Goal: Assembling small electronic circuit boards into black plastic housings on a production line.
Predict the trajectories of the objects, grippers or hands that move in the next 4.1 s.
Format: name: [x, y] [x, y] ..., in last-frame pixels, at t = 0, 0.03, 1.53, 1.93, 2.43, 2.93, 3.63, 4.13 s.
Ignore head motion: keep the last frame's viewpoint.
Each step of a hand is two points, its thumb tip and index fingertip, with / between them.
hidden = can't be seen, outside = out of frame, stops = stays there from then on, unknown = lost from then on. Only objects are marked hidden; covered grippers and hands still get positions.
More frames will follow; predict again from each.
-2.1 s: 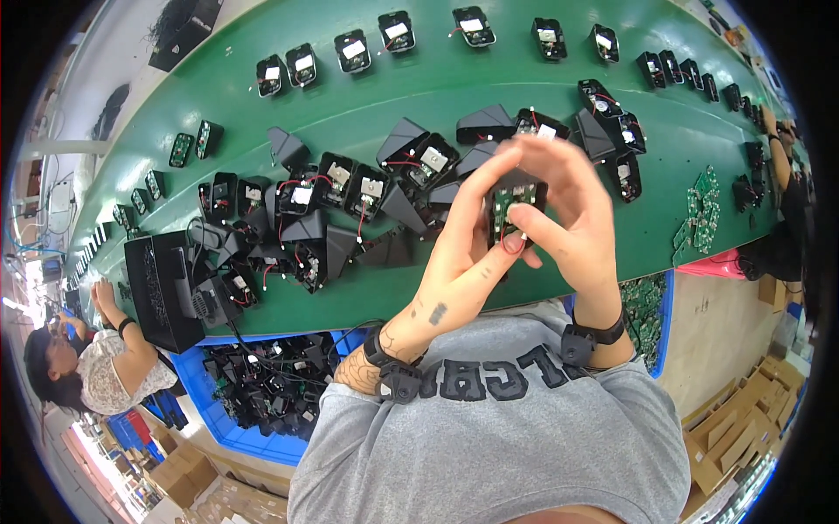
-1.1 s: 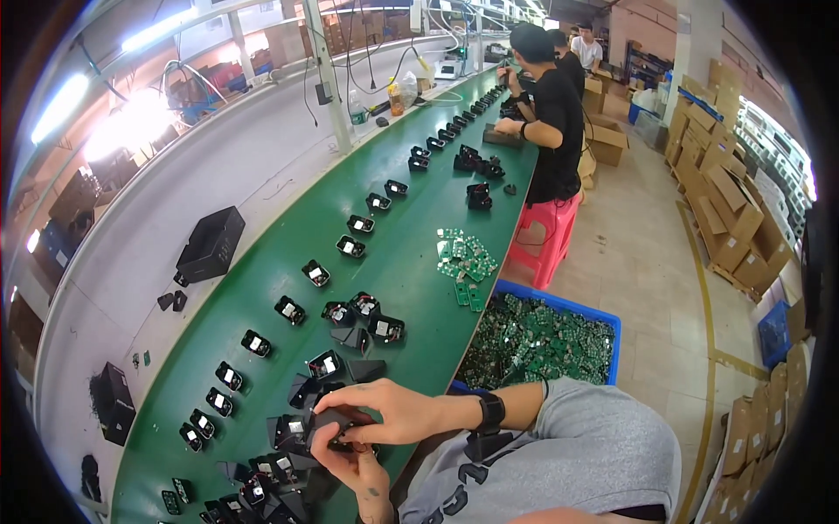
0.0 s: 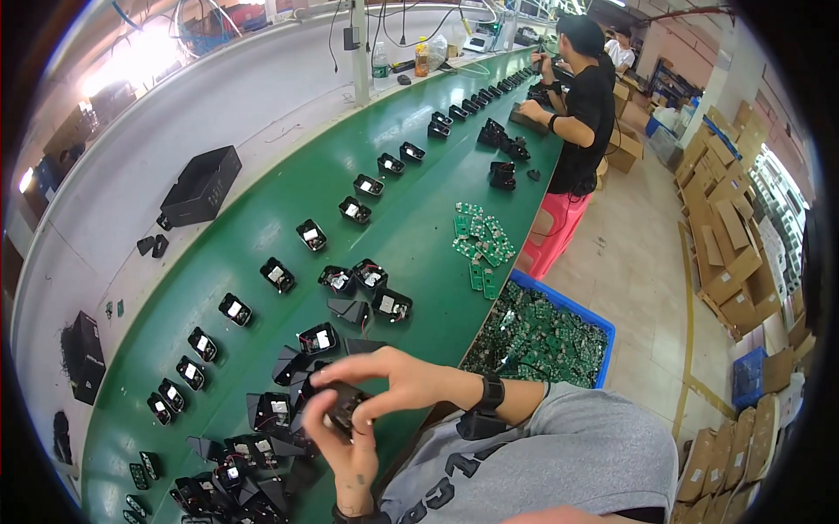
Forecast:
black housing with green circuit board: [341, 407] [332, 402] [297, 396] [298, 392] [307, 388] [313, 388] [322, 390] [315, 401]
left hand: [355, 416]/[317, 399] [344, 411]/[304, 394] [305, 399]/[274, 373] [309, 393]/[275, 373] [310, 394]/[280, 377] [317, 391]/[292, 367] [326, 393]/[298, 367] [301, 402]/[308, 388]
right hand: [357, 411]/[320, 377] [356, 399]/[322, 364] [317, 404]/[304, 396] [322, 390]/[313, 386] [319, 371]/[319, 376] [325, 383]/[328, 378] [331, 379]/[325, 376] [325, 395]/[313, 393]

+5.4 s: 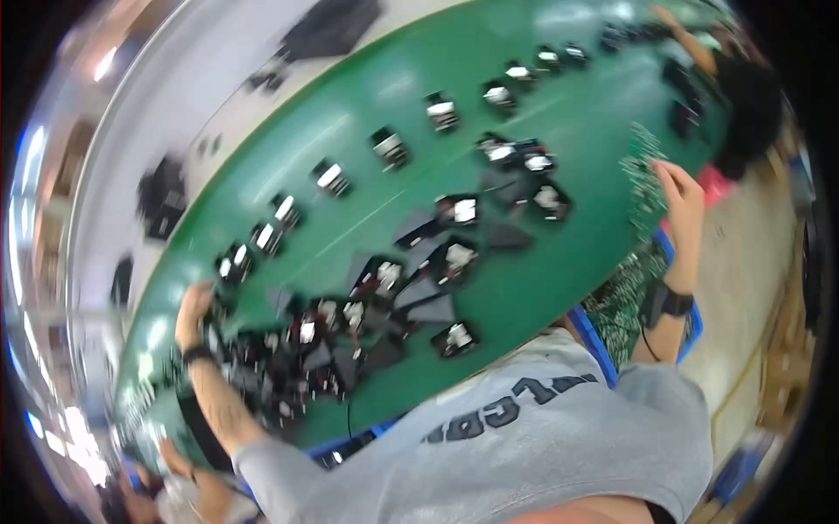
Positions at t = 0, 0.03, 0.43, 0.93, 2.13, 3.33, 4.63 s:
black plastic housing: [227, 269] [227, 269] [235, 253] [283, 286] [432, 289] [456, 279] [466, 278]
green circuit board: hidden hidden [643, 154] [600, 147] [460, 303] [448, 282] [461, 280]
left hand: [207, 292]/[211, 280] [210, 283]/[213, 275] [229, 265]/[226, 247] [260, 300]/[266, 265] [429, 301]/[418, 245] [475, 304]/[418, 238] [478, 301]/[421, 235]
right hand: [667, 179]/[660, 174] [672, 179]/[666, 175] [651, 156]/[657, 153] [608, 149]/[608, 120] [469, 288]/[467, 272] [456, 264]/[447, 252] [460, 270]/[446, 239]

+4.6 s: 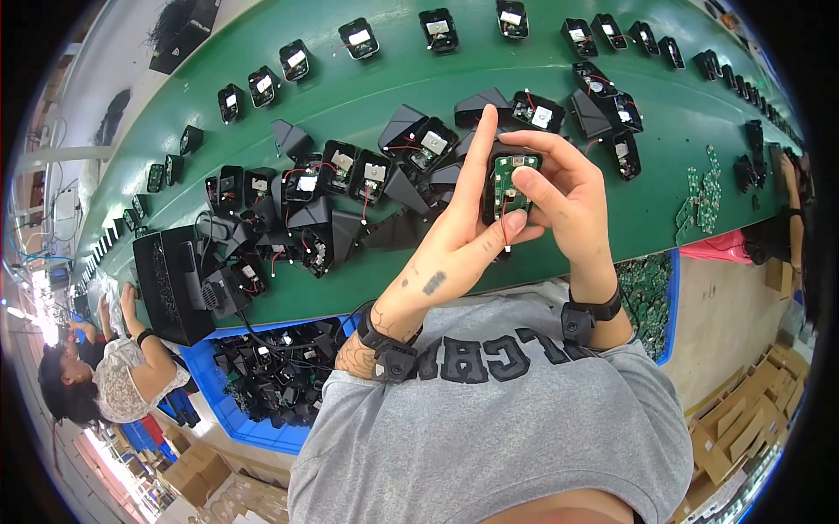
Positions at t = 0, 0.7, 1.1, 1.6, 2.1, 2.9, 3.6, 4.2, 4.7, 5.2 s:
black plastic housing: [511, 187] [557, 185] [535, 147] [553, 121] [556, 117] [516, 103] [495, 118] [489, 132] [497, 140] [498, 148]
green circuit board: [514, 185] [561, 186] [538, 142] [556, 115] [559, 111] [516, 97] [495, 113] [499, 126] hidden hidden
left hand: [533, 216]/[483, 116] [555, 238]/[521, 113] [540, 198]/[494, 80] [547, 167]/[504, 51] [556, 142]/[529, 56] [507, 150]/[480, 74] [512, 132]/[510, 96] [499, 142]/[498, 96] [505, 153]/[509, 103] [510, 161]/[507, 110]
right hand: [515, 173]/[508, 133] [567, 170]/[551, 130] [545, 124]/[524, 90] [555, 107]/[531, 62] [559, 101]/[536, 62] [512, 150]/[502, 121] [542, 123]/[524, 132] [524, 143]/[529, 143] [535, 153]/[538, 151] [523, 154]/[525, 151]

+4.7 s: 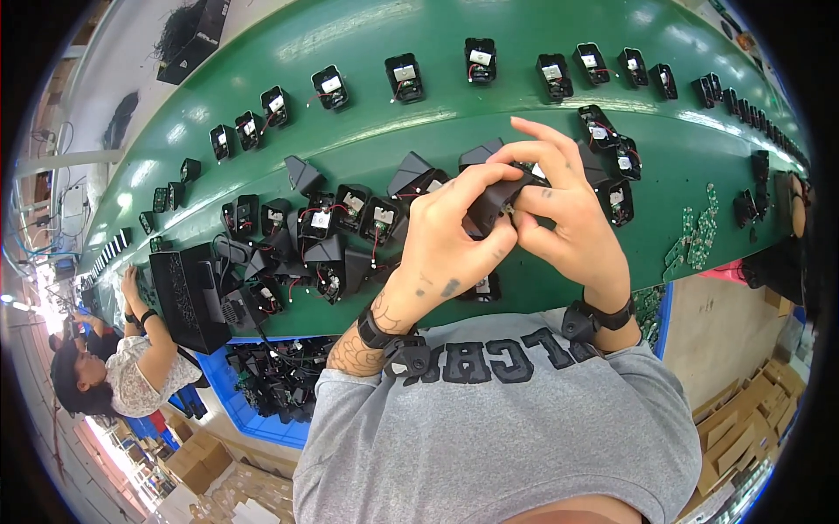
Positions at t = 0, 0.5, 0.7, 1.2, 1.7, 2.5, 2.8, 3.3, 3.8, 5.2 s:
black plastic housing: [496, 202] [496, 209] [491, 204] [466, 219] [482, 230] [469, 196] [403, 169] [200, 175] [199, 169] hidden
green circuit board: hidden hidden hidden [467, 220] [483, 231] [476, 191] [411, 160] [202, 175] hidden hidden
black plastic housing: [404, 77] [404, 77] [404, 77] [404, 77] [404, 77] [404, 77] [404, 77] [404, 77] [404, 77] [710, 157]
black plastic housing: [480, 60] [480, 60] [480, 60] [480, 60] [480, 60] [480, 60] [480, 60] [480, 60] [480, 60] [712, 164]
left hand: [501, 218]/[508, 171] [505, 225]/[506, 178] [502, 220]/[499, 176] [455, 211]/[465, 219] [470, 215]/[478, 232] [470, 202]/[458, 172] [414, 175]/[384, 143] [191, 175]/[194, 162] [239, 110]/[217, 110] [665, 149]/[666, 115]
right hand: [528, 219]/[531, 217] [517, 219]/[520, 215] [515, 216]/[512, 208] [515, 239]/[497, 229] [511, 228]/[504, 222] [493, 198]/[492, 188] [445, 219]/[420, 181] [581, 188]/[568, 169] [499, 80]/[508, 39] [683, 145]/[694, 136]

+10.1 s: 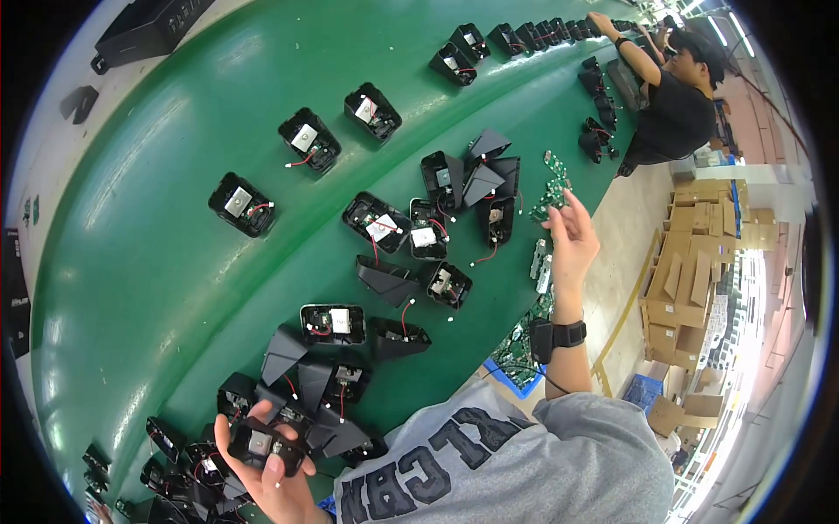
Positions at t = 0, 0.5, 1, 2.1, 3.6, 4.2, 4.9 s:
black plastic housing: [266, 447] [321, 444] [338, 462] [365, 453] [378, 457] [371, 439] [348, 448]
green circuit board: [548, 203] [414, 394] [377, 443] [370, 426] [370, 426] [367, 413] [344, 421]
left hand: [273, 458]/[212, 411] [352, 426]/[281, 368] [365, 436]/[305, 383] [403, 455]/[323, 374] [399, 437]/[352, 391] [389, 426]/[358, 381] [352, 448]/[312, 379]
right hand: [551, 211]/[556, 197] [419, 364]/[403, 354] [387, 417]/[369, 414] [375, 400]/[365, 399] [371, 424]/[329, 385] [363, 417]/[327, 391] [358, 416]/[356, 422]

